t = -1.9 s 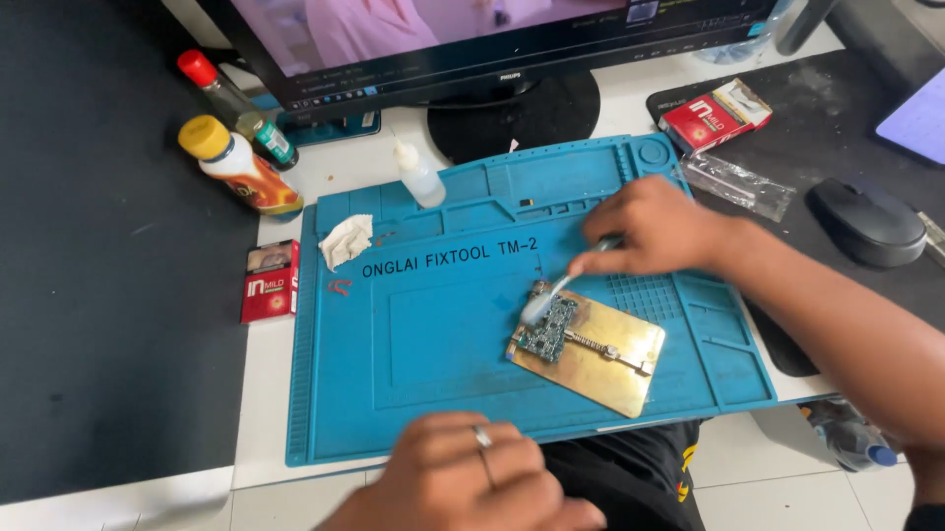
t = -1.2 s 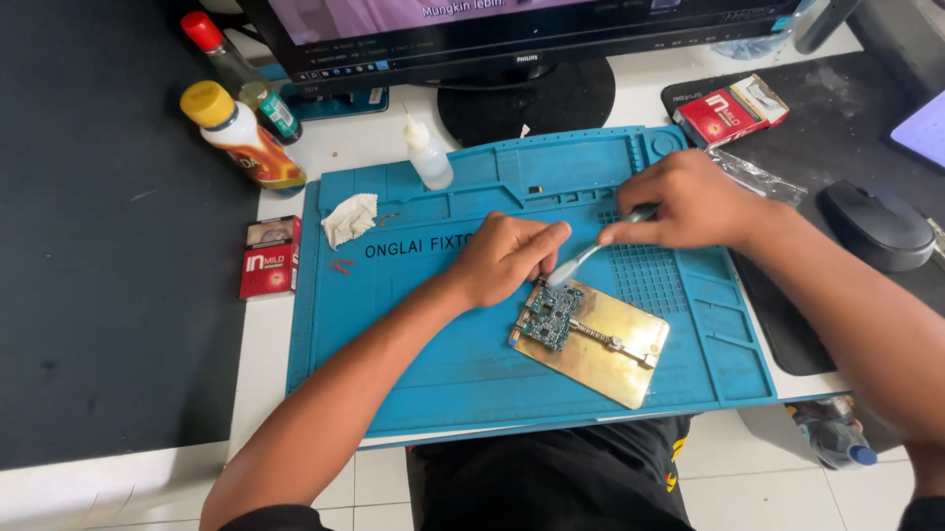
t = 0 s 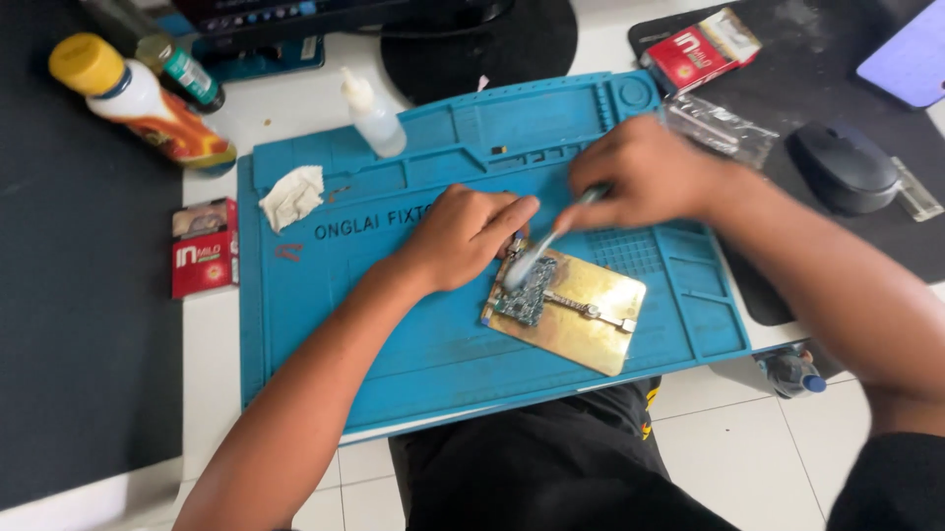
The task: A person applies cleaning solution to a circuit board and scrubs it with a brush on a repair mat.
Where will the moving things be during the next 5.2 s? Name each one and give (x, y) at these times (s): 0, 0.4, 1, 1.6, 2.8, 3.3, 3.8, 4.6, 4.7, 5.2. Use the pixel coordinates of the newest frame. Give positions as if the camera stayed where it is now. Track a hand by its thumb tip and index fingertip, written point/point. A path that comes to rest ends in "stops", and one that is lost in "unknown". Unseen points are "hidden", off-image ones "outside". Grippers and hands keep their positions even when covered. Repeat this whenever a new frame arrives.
pale green toothbrush: (552, 236) (553, 238) (557, 227) (540, 261) (547, 259) (541, 276) (560, 229) (559, 235) (555, 239) (552, 255)
left hand: (534, 196)/(509, 250) (538, 199)/(507, 254) (535, 210)/(508, 250) (533, 206)/(501, 248) (527, 202)/(515, 247) (529, 205)/(511, 252) (538, 208)/(502, 253) (545, 207)/(497, 245) (547, 201)/(501, 246) (563, 183)/(509, 246)
right hand: (559, 232)/(591, 209) (554, 234)/(598, 213) (564, 231)/(598, 201) (551, 249)/(581, 223) (552, 248)/(584, 226) (542, 260)/(578, 239) (559, 227)/(598, 206) (562, 236)/(596, 211) (563, 240)/(590, 216) (550, 249)/(584, 223)

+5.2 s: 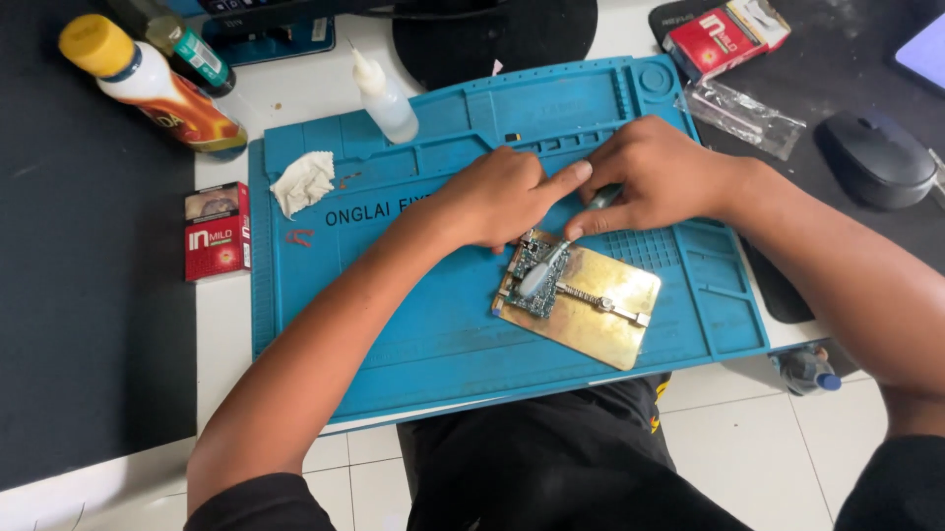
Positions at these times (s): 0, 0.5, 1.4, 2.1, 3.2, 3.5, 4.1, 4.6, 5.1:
pale green toothbrush: (567, 242) (567, 236) (571, 227) (556, 246) (575, 217) (581, 196) (571, 225) (559, 258) (557, 237)
left hand: (581, 167)/(523, 232) (589, 169)/(513, 215) (575, 156)/(535, 237) (572, 160)/(519, 243) (561, 151)/(536, 232) (565, 163)/(531, 238) (565, 162)/(532, 237) (557, 149)/(536, 231) (559, 150)/(534, 233)
right hand: (565, 236)/(600, 210) (580, 233)/(592, 212) (579, 226)/(606, 205) (557, 218)/(577, 211) (575, 197)/(589, 184) (580, 190)/(609, 179) (576, 214)/(592, 194) (559, 238)/(567, 206) (558, 228)/(566, 196)

